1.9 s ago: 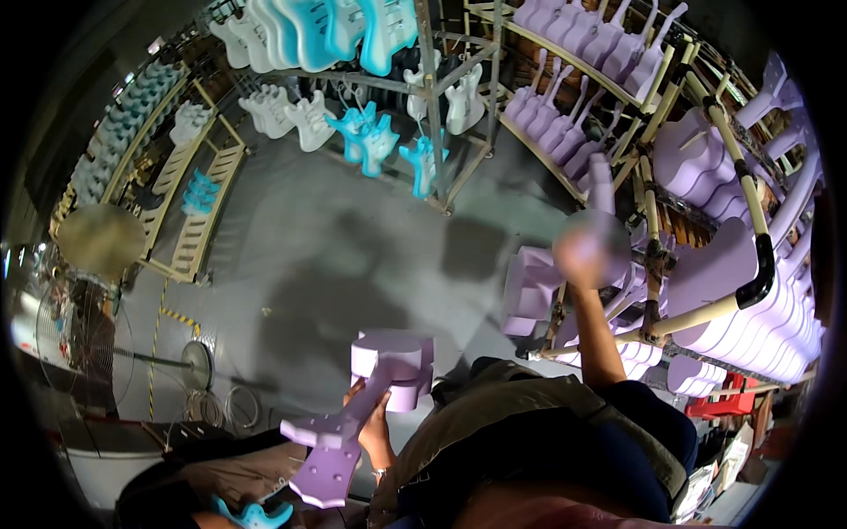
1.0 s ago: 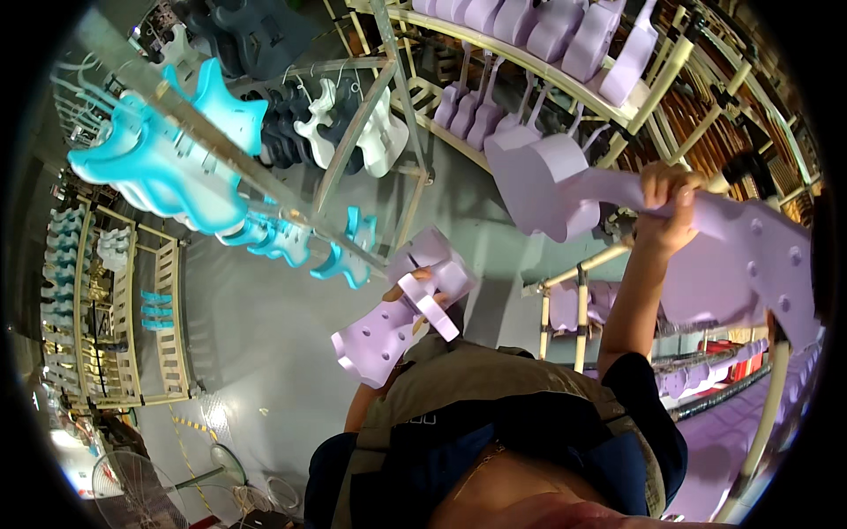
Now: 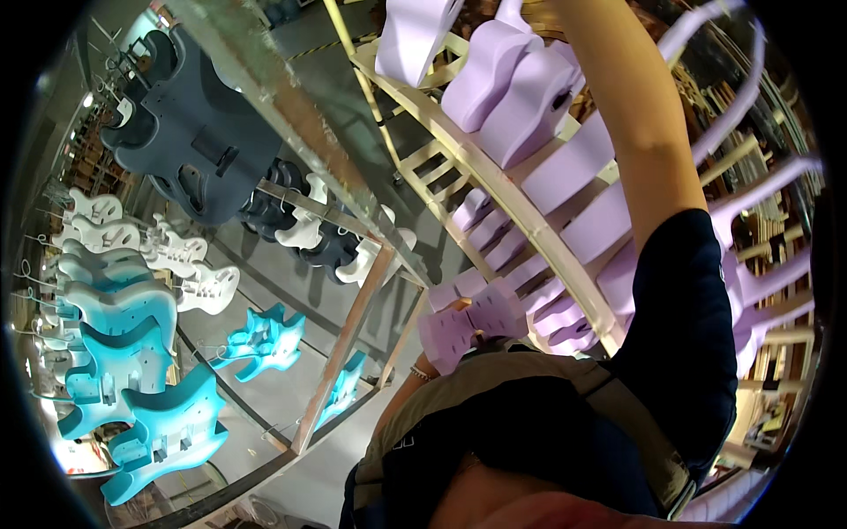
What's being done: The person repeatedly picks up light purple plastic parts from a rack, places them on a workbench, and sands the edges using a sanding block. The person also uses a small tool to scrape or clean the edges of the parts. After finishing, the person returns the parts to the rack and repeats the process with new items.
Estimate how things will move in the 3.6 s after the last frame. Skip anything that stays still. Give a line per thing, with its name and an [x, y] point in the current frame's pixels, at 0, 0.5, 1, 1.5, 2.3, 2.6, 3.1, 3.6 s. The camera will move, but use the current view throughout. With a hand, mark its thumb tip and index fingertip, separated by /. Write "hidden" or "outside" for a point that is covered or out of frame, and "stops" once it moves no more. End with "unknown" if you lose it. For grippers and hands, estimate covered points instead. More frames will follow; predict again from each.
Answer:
light purple ukulele: [421, 33] [449, 45] [461, 46] [458, 51] [452, 45] stops
pair of light purple ukuleles: [470, 315] [464, 295] [469, 287] [468, 283] [467, 292] [485, 291] [506, 301] [528, 308]
left hand: [487, 338]/[471, 311] [489, 315]/[468, 291] [489, 305]/[468, 280] [490, 303]/[468, 277] [485, 316]/[462, 287] [498, 317]/[476, 293] [466, 321]/[415, 284] [377, 310]/[360, 298]

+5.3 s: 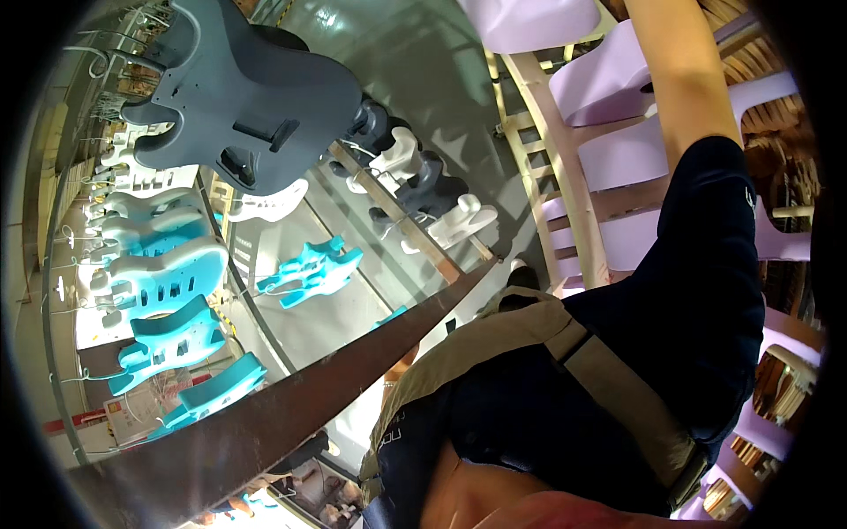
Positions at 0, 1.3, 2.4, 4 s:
left hand: [418, 340]/[410, 330] [423, 322]/[414, 314] [416, 318]/[406, 311] [418, 325]/[406, 320]

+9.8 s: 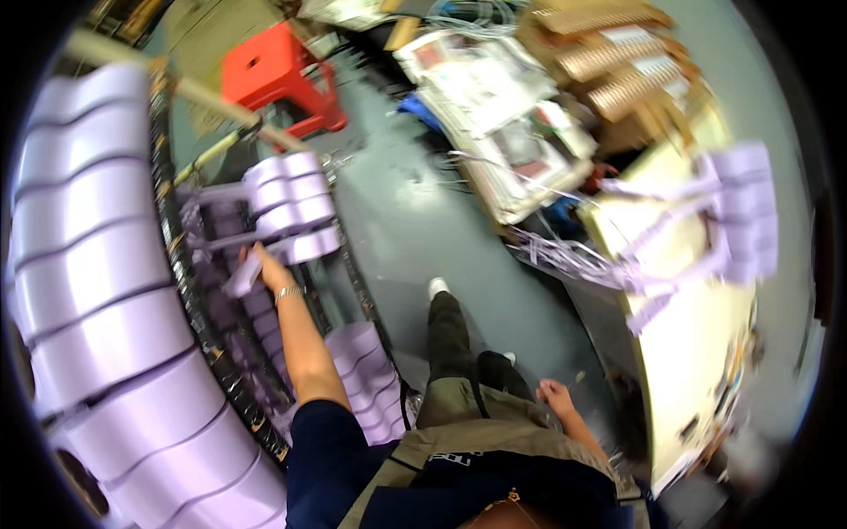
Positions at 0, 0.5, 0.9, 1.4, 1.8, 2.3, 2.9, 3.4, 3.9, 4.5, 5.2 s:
light purple ukulele with taped fretboard: [296, 250] [471, 432] [573, 420] [634, 367] [644, 335] [668, 328] [660, 363] [648, 364] [622, 360] [606, 380] [629, 367]
left hand: [258, 243]/[247, 247] outside/[448, 523] outside [708, 454]/[717, 419] [715, 398]/[721, 368] [730, 388]/[730, 363] [726, 441]/[740, 420] [715, 465]/[733, 422] [673, 400]/[663, 369] [613, 381]/[621, 376] [705, 410]/[709, 384]
right hand: [541, 385]/[538, 386] [536, 400]/[532, 395] [629, 451]/[619, 427] [662, 438]/[660, 415] [672, 427]/[669, 400] [693, 426]/[687, 397] [681, 426]/[680, 401] [675, 413]/[681, 392] [673, 431]/[696, 408] [687, 461]/[701, 438] [665, 421]/[693, 398]

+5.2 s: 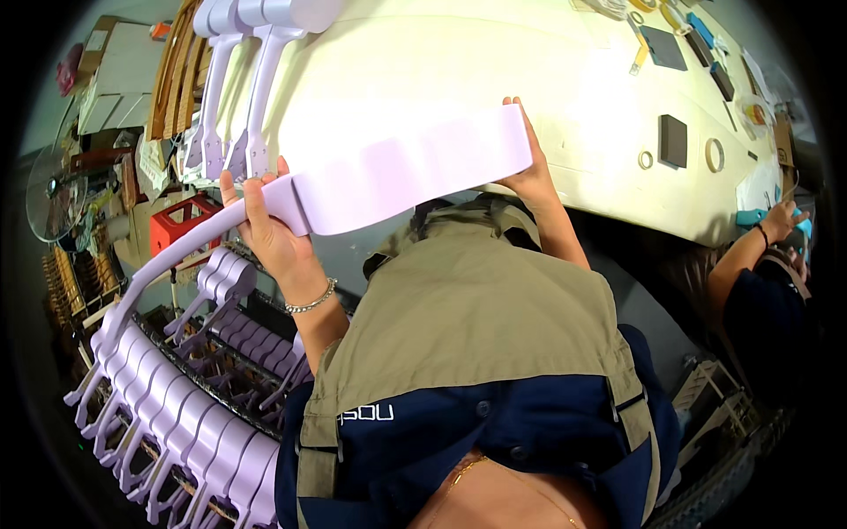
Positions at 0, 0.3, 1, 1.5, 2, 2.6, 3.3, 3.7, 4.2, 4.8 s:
light purple ukulele with taped fretboard: [351, 185] [369, 160] [393, 114] [356, 121] [376, 119] [373, 115] [386, 137] [399, 137] [429, 113] [419, 112]
left hand: [248, 186]/[226, 171] [255, 167]/[250, 112] [328, 78]/[328, 44] [236, 136]/[263, 122] [246, 128]/[273, 107] [231, 147]/[258, 123] [259, 143]/[279, 103] [298, 138]/[319, 104] [250, 131]/[271, 75] [250, 127]/[271, 66]
right hand: [478, 177]/[514, 101] [497, 164]/[533, 91] [516, 135]/[551, 94] [561, 137]/[510, 114] [581, 150]/[522, 126] [610, 156]/[534, 106] [545, 161]/[534, 139] [541, 171]/[547, 137] [561, 149]/[544, 123] [555, 156]/[522, 144]

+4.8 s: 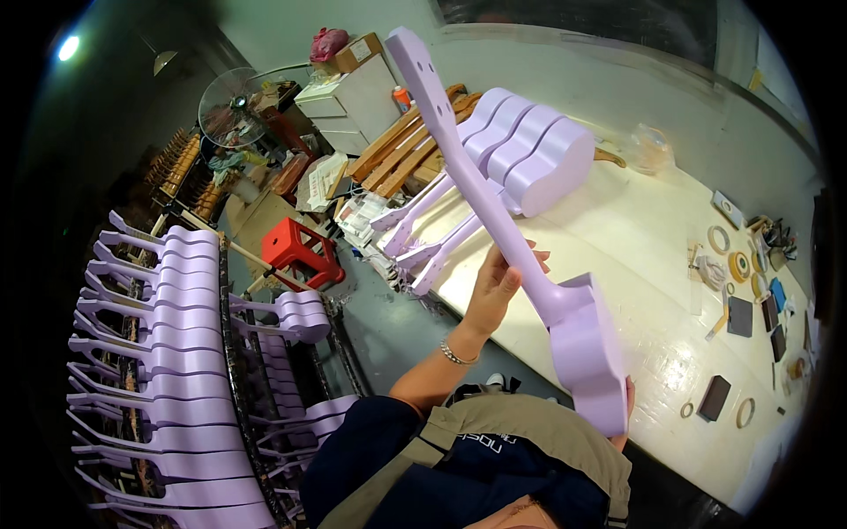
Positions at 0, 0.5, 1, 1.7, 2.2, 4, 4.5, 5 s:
light purple ukulele with taped fretboard: [566, 317] [563, 303] [565, 251] [637, 295] [620, 288] [637, 305] [641, 292] [639, 308]
thin strip of purple masking tape: hidden hidden hidden hidden [677, 189] hidden [324, 307] [410, 256]
left hand: [515, 271]/[531, 242] [562, 266]/[565, 236] [603, 227]/[586, 191] [661, 278]/[666, 233] [680, 210]/[667, 186] unknown
right hand: [625, 389]/[606, 372] [611, 374]/[578, 373] [643, 369]/[609, 359] [596, 298]/[626, 250] [601, 282]/[628, 240] [691, 299]/[664, 259] [663, 265]/[696, 238] [666, 286]/[706, 272]

